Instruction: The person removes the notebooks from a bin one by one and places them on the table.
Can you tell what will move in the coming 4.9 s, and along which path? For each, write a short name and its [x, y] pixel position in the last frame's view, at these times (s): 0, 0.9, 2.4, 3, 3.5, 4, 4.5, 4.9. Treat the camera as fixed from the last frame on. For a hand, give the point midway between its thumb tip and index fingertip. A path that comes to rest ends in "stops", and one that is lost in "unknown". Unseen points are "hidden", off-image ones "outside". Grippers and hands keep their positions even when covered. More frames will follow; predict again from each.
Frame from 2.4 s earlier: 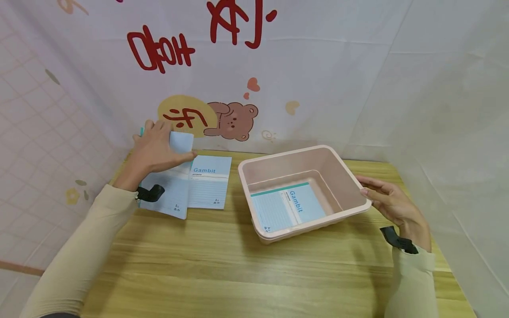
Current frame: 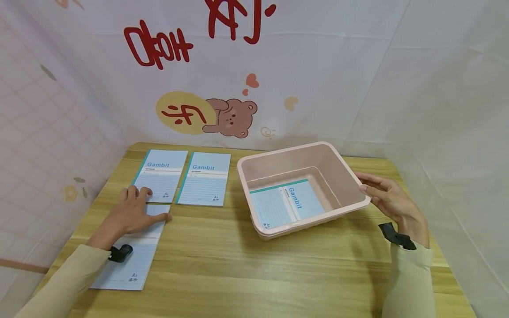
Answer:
left hand: [159, 207] [203, 171] [302, 149] [336, 161] [343, 180] [334, 198] [325, 207] [323, 209]

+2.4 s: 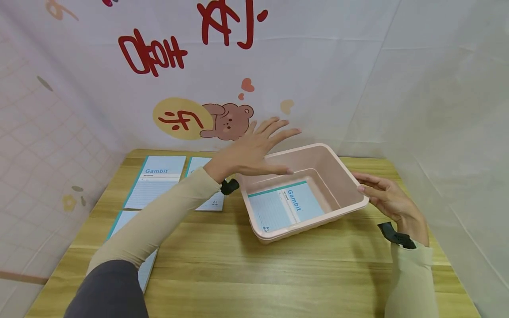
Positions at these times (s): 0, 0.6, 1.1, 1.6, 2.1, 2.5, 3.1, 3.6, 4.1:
light blue Gambit notebook: [285, 206] [285, 206] [285, 206] [285, 206] [285, 206] [287, 209] [289, 208] [292, 206] [297, 196]
left hand: [298, 151] [332, 163] [341, 181] [333, 200] [324, 208] [322, 211] [324, 209] [322, 206] [326, 199]

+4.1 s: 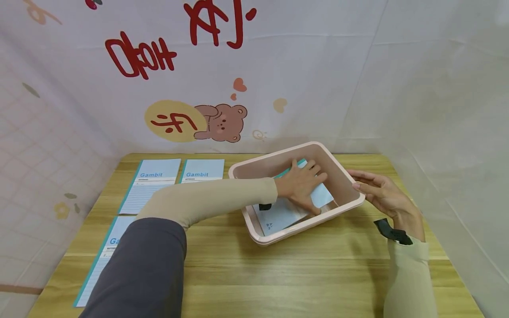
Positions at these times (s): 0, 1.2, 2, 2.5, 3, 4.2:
light blue Gambit notebook: [292, 196] [296, 177] [277, 145] [226, 148] [189, 179] [181, 252]
left hand: [322, 197] [333, 166] [310, 120] [254, 114] [207, 144] [207, 217]

